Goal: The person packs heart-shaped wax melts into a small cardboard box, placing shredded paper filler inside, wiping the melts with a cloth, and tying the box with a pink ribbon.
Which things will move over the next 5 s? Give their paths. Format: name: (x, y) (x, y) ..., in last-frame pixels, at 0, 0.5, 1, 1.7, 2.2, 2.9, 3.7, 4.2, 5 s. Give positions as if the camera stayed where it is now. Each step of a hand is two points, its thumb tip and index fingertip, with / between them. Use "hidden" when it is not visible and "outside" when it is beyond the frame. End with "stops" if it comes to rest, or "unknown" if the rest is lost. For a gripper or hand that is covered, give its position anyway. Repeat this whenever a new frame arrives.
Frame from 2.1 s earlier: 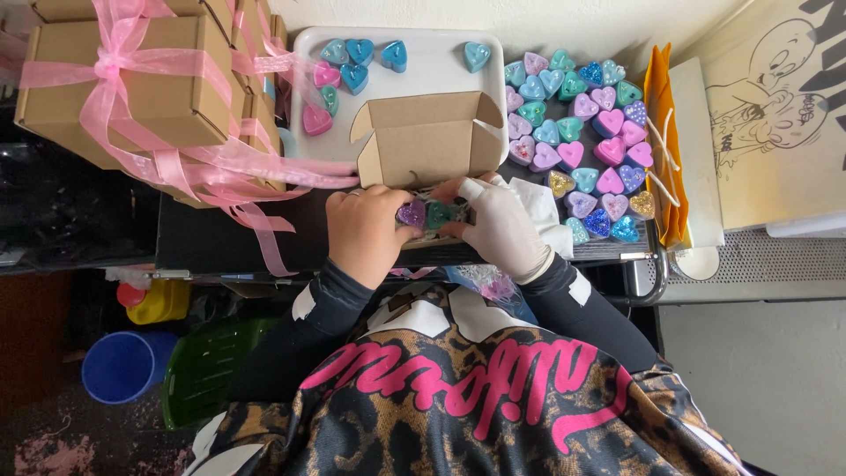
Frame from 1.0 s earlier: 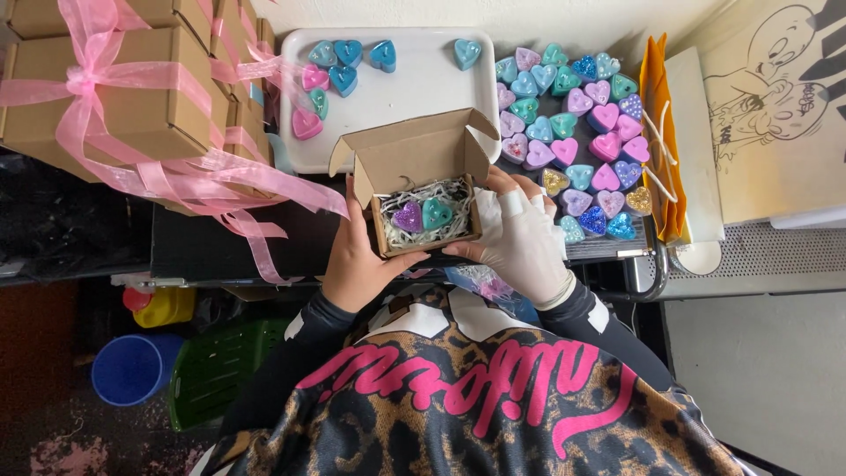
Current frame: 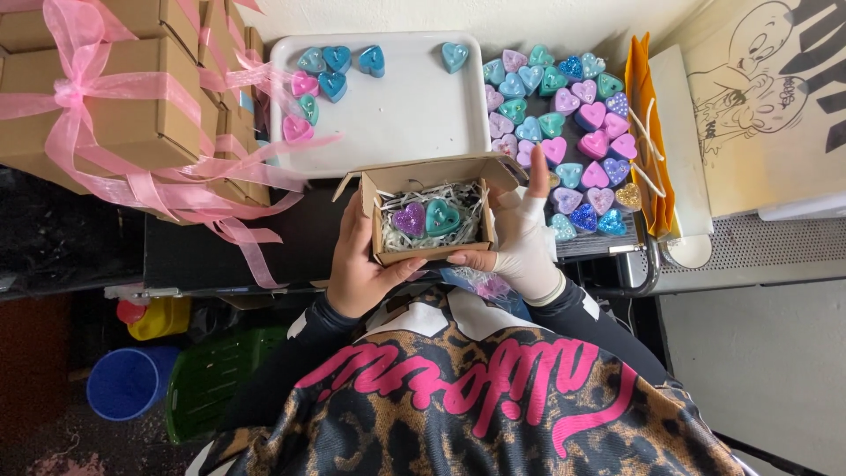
small brown cardboard box: (430, 214) (432, 218) (435, 236) (414, 228) (425, 224) (425, 230) (409, 247) (400, 257) (407, 273)
left hand: (424, 260)/(371, 183) (421, 257)/(379, 191) (408, 243)/(388, 217) (407, 252)/(343, 194) (409, 250)/(366, 206) (401, 254)/(387, 242) (404, 302)/(352, 190) (390, 310)/(346, 198) (385, 316)/(371, 220)
right hand: (452, 262)/(524, 152) (452, 260)/(482, 194) (456, 249)/(477, 217) (486, 231)/(452, 200) (483, 227)/(462, 195) (481, 265)/(479, 226) (450, 288)/(449, 191) (435, 297)/(439, 222) (452, 331)/(455, 235)

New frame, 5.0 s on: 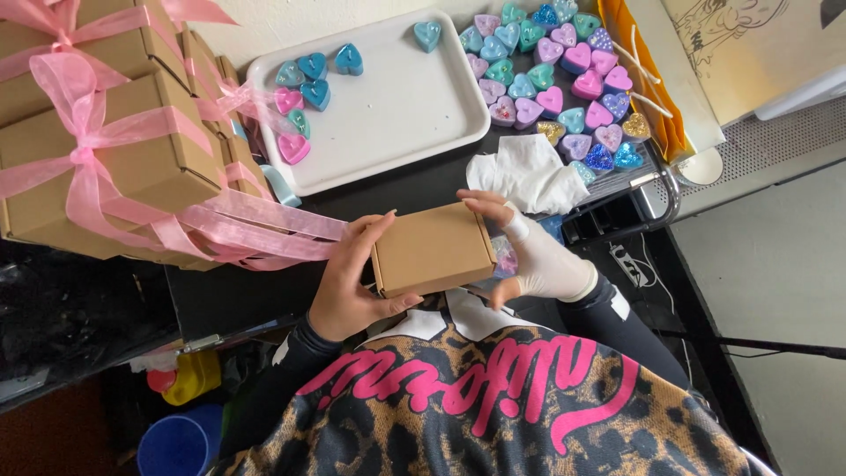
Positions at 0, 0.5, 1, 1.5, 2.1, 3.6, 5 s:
small brown cardboard box: (432, 250) (418, 222) (421, 213) (432, 210) (431, 211) (431, 196) (431, 196)
white cloth: (527, 175) (518, 167) (558, 57) (566, 64) stops
sheer pink ribbon: hidden hidden hidden hidden hidden (534, 246) (514, 275)
left hand: (420, 298)/(384, 207) (410, 266)/(377, 199) (413, 256)/(393, 201) (411, 254)/(395, 201) (416, 256)/(397, 205) (483, 258)/(480, 252) (477, 275)/(480, 277)
right hand: (490, 295)/(470, 201) (516, 201)/(518, 185) (555, 88)/(579, 61) (519, 256)/(514, 252) (509, 252)/(525, 245) (549, 239)/(553, 226) (525, 245)/(514, 230)

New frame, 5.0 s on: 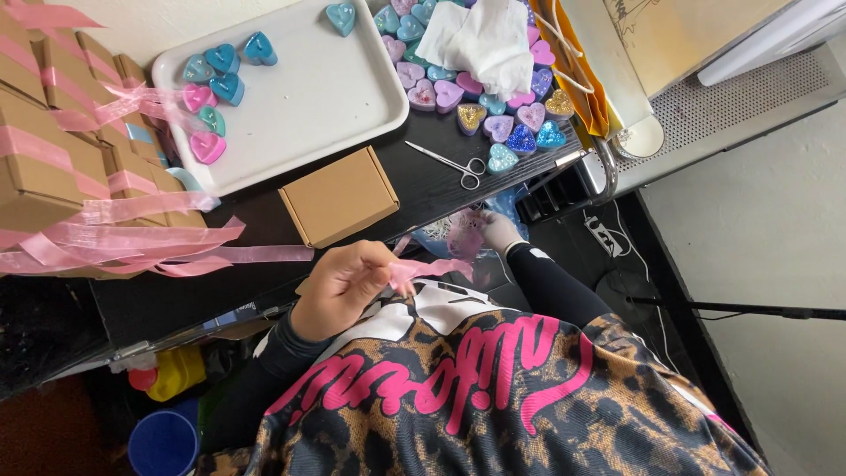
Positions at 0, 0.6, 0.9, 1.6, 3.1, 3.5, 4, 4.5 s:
small brown cardboard box: (338, 197) (338, 197) (338, 197) (328, 202) (365, 211) (355, 206) (366, 218) (352, 208)
sheer pink ribbon: (426, 270) (453, 262) (430, 248) (364, 283) (339, 272) (292, 312) (409, 223) (417, 190)
left hand: (385, 274)/(393, 275) (445, 257)/(437, 254) (380, 284)/(374, 281) (317, 312)/(327, 309) (343, 225)/(313, 214) (354, 217)/(362, 192) (374, 167)/(373, 123) (410, 238)/(368, 156)
right hand: (481, 229)/(469, 215) (448, 265)/(428, 229) (507, 197)/(504, 170) (361, 238)/(298, 171) (362, 209)/(372, 181) (377, 217)/(371, 144) (393, 189)/(368, 183) (411, 156)/(385, 161)

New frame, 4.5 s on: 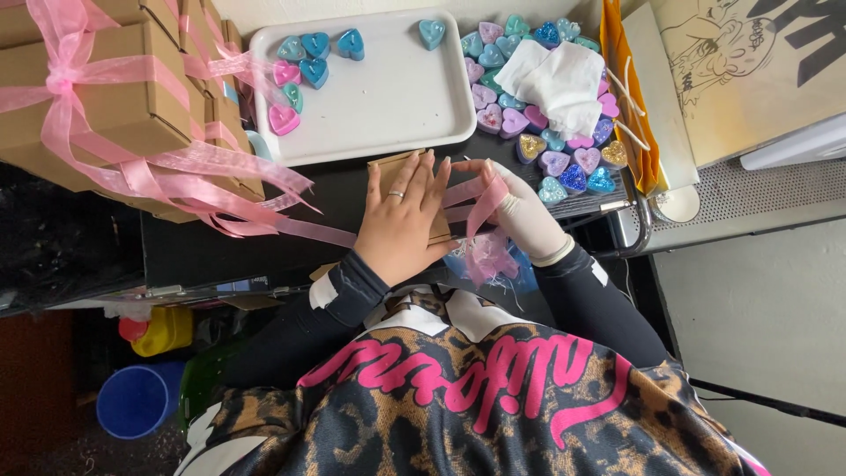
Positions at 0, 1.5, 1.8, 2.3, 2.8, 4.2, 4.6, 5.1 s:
small brown cardboard box: (410, 202) (384, 209) (387, 206) (384, 208) (380, 208) (418, 201) (421, 206) (425, 212)
sheer pink ribbon: (478, 201) (519, 226) (502, 233) (489, 214) (376, 260) (420, 223) stops
left hand: (456, 244)/(440, 158) (419, 259)/(415, 172) (420, 258)/(420, 179) (424, 258)/(417, 178) (424, 238)/(416, 180) (401, 205)/(387, 211) (402, 205)/(384, 210) (393, 199)/(376, 205)
right hand: (488, 168)/(455, 167) (661, 185)/(614, 161) (595, 202)/(591, 195) (560, 185)/(560, 199) (370, 306)/(373, 296) (462, 172)/(454, 159) (453, 220)/(469, 219) (461, 217)/(479, 231)

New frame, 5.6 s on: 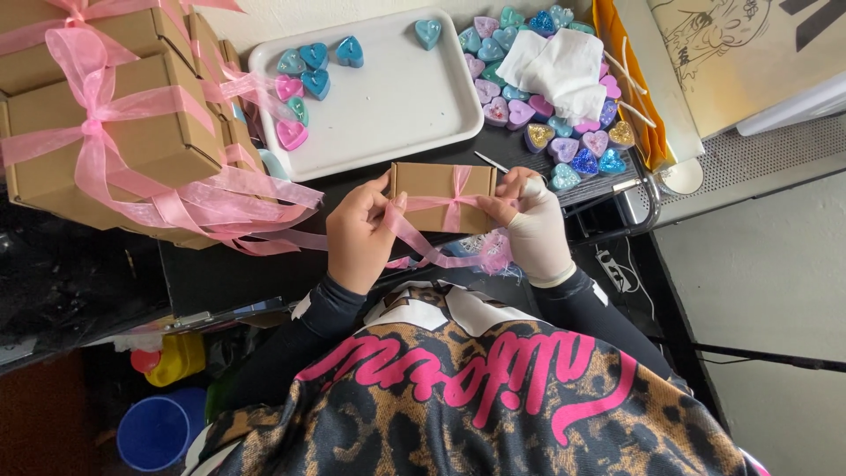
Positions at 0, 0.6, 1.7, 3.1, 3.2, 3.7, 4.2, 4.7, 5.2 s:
small brown cardboard box: (443, 198) (477, 212) (423, 228) (425, 198) (425, 197) (425, 197) (425, 197) (425, 197) (432, 201)
sheer pink ribbon: (443, 209) (472, 214) (437, 225) (442, 193) (441, 193) (465, 193) (472, 204) (471, 216) (477, 217)
left hand: (401, 199)/(389, 210) (377, 241)/(399, 235) (366, 215)/(400, 211) (395, 191)/(379, 188) (396, 187)/(373, 174) (472, 225)/(468, 195) (459, 220)/(460, 213) (472, 226)/(480, 185) (456, 221)/(471, 196)
right hand: (480, 206)/(502, 208) (531, 203)/(549, 209) (497, 211)/(495, 223) (481, 184)/(496, 195) (487, 183)/(499, 191) (482, 192)/(482, 212) (493, 198)/(494, 213) (478, 218)/(495, 232) (513, 191)/(517, 202)

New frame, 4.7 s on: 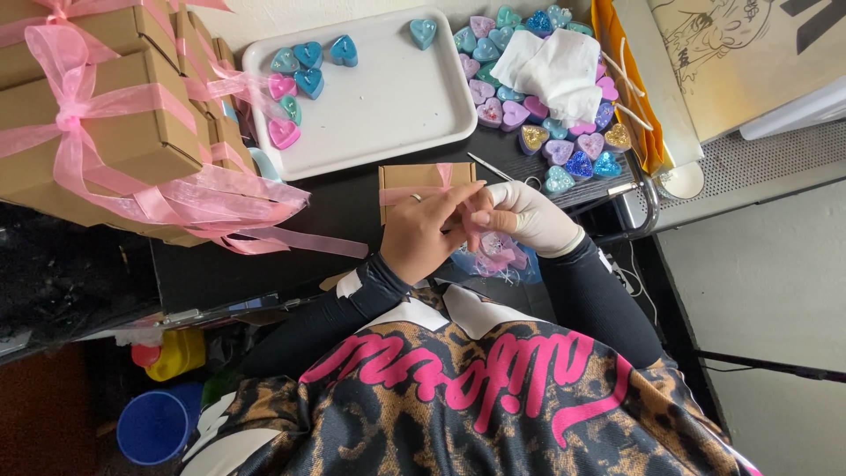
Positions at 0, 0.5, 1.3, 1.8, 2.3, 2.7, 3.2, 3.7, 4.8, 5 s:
sheer pink ribbon: (469, 214) (475, 216) (389, 195) (404, 197) (401, 188) (406, 164) (428, 180) (436, 166) (441, 169) (443, 168)
left hand: (471, 225)/(478, 184) (455, 220)/(469, 194) (257, 91)/(276, 74) (362, 159)/(366, 128) (432, 226)/(437, 212) (442, 205)/(438, 185) (443, 184)/(440, 171) (445, 185)/(445, 180) (452, 196)/(448, 197) (451, 194)/(446, 194)
right hand: (476, 216)/(494, 230) (512, 189)/(516, 200) (481, 211)/(489, 227) (479, 213)/(489, 228) (480, 213)/(488, 228) (484, 215)/(488, 226) (485, 206)/(508, 214) (484, 168)/(495, 183) (460, 216)/(471, 203) (459, 214)/(467, 199)

